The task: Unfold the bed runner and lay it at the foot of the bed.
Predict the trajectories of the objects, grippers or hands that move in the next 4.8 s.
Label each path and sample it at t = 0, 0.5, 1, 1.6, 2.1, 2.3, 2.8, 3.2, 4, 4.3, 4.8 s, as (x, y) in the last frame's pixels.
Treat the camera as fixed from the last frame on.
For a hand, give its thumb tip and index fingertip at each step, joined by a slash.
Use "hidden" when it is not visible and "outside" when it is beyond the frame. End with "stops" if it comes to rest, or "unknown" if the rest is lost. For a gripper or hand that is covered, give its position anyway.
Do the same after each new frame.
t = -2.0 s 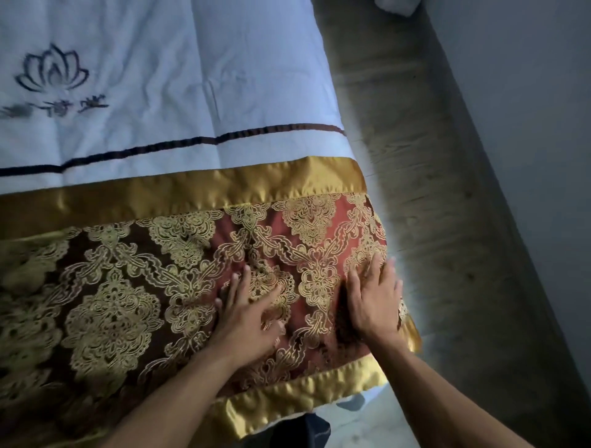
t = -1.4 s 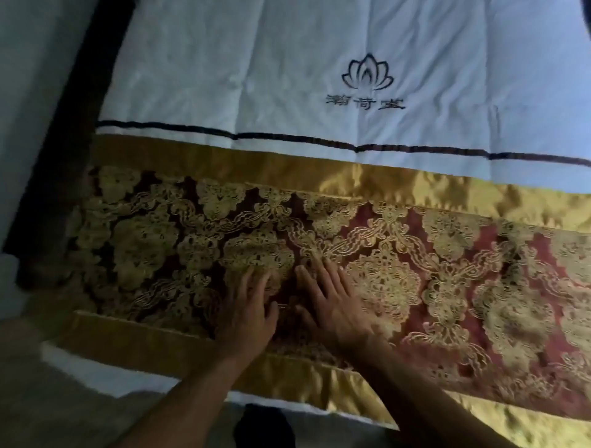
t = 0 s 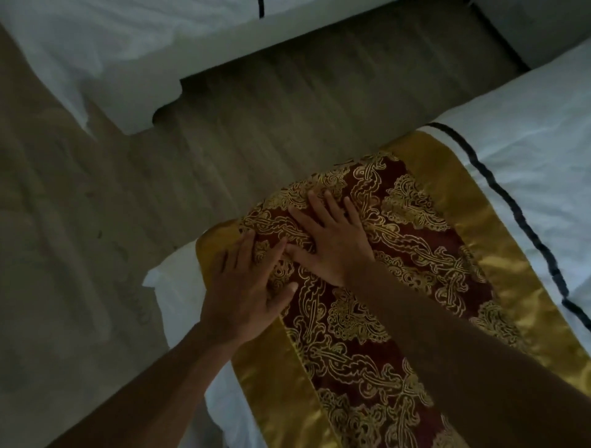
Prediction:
red and gold patterned bed runner: (379, 328) (406, 344) (414, 376) (439, 407) outside outside outside outside outside outside outside
left hand: (296, 278)/(282, 233) (318, 296)/(312, 250) (326, 378)/(327, 321) outside/(406, 405) outside/(395, 419) outside outside outside outside outside outside
right hand: (287, 242)/(292, 204) (400, 240)/(407, 205) (385, 317)/(389, 275) (471, 357)/(499, 330) (475, 406)/(507, 367) outside/(467, 424) outside outside outside outside outside

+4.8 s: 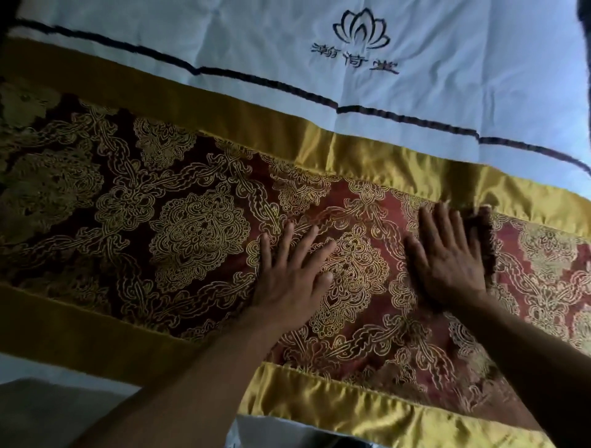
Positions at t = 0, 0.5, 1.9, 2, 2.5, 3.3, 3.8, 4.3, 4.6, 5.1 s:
red and gold patterned bed runner: (295, 254) (306, 248) (329, 271) (334, 275) (374, 291) (457, 296) (469, 286) (489, 286) (543, 293) (535, 311)
left hand: (330, 269)/(331, 236) (326, 202)/(312, 147) (381, 403)/(365, 354) (382, 409)/(372, 357) (421, 412)/(438, 356) (507, 326)/(519, 288) (536, 324)/(546, 289) (561, 310)/(568, 281) outside outside
right hand: (412, 236)/(428, 207) (342, 209)/(375, 163) (498, 384)/(510, 347) (512, 396)/(519, 356) (493, 384)/(514, 348) (573, 327)/(570, 289) outside outside outside outside/(590, 404)

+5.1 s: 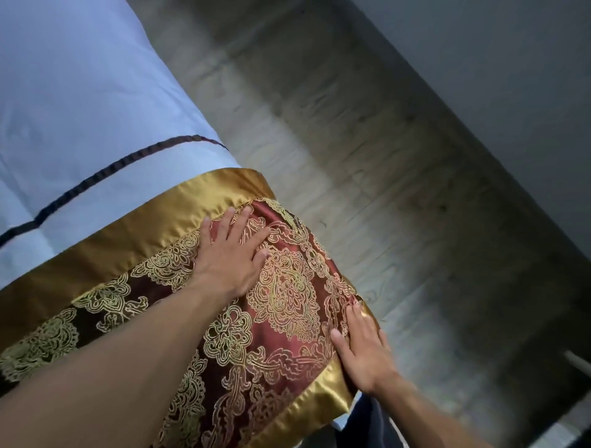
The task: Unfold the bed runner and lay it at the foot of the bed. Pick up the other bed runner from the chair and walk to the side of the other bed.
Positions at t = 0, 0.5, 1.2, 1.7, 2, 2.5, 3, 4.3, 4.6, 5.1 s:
red and gold patterned bed runner: (203, 328) (184, 339) (60, 445) outside stops
left hand: (267, 243)/(269, 219) (261, 252)/(261, 221) (237, 349)/(231, 301) outside/(274, 357) outside outside outside unknown
right hand: (336, 328)/(350, 302) (336, 336)/(353, 312) (293, 336)/(313, 288) outside/(418, 380) outside outside outside unknown

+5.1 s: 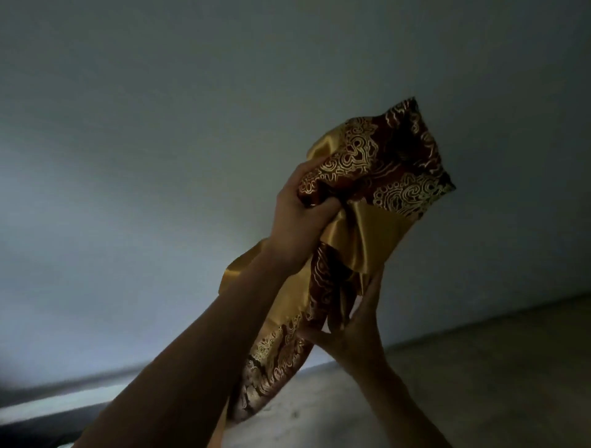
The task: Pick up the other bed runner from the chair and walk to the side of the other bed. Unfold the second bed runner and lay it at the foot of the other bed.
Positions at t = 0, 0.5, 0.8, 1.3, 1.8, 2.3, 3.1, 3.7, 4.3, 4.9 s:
red and gold patterned bed runner: (328, 245) (555, 283) outside outside outside hidden outside outside outside outside
left hand: (334, 205)/(328, 167) outside outside outside outside unknown
right hand: (292, 331)/(367, 257) outside outside outside unknown

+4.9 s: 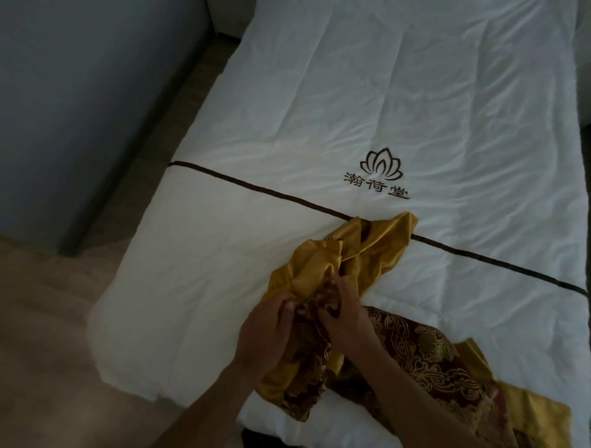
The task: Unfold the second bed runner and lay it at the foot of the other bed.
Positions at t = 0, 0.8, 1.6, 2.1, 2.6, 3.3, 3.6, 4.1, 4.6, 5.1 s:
red and gold patterned bed runner: (369, 337) (319, 314) (158, 302) (193, 333) (227, 336) (270, 297) (260, 302) (249, 319) (247, 295) (241, 328)
left hand: (292, 300)/(296, 298) (233, 289)/(235, 296) (118, 318)/(100, 309) (150, 335)/(118, 335) (224, 309)/(190, 283) (226, 329)/(196, 316) (208, 290)/(175, 270) (199, 331)/(185, 304) (196, 321)/(183, 317) (185, 324)/(174, 317)
right hand: (318, 306)/(332, 273) (310, 274)/(349, 253) (83, 242)/(90, 225) (216, 307)/(236, 276) (239, 311)/(242, 305) (294, 250)/(304, 230) (261, 252)/(269, 221) (230, 290)/(241, 283) (270, 239)/(282, 244) (241, 279)/(243, 256)

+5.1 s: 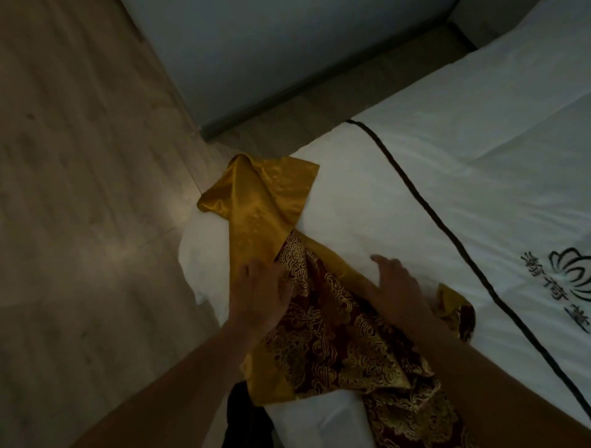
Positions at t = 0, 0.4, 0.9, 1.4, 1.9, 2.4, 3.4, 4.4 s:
red and gold patterned bed runner: (332, 323) (319, 323) (364, 305) (326, 301) (318, 297) (327, 256) (336, 285) (337, 266)
left hand: (291, 280)/(281, 264) (280, 251)/(272, 228) (256, 270)/(233, 273) (281, 239)/(259, 208) (259, 231)/(266, 222) (250, 185)/(216, 162) (263, 300)/(261, 303) (265, 277)/(262, 255)
right hand: (361, 278)/(373, 257) (326, 255)/(330, 268) (406, 267)/(421, 284) (299, 244)/(293, 245) (280, 229)/(280, 231) (333, 164)/(335, 151) (386, 244)/(400, 250) (405, 169)/(422, 158)

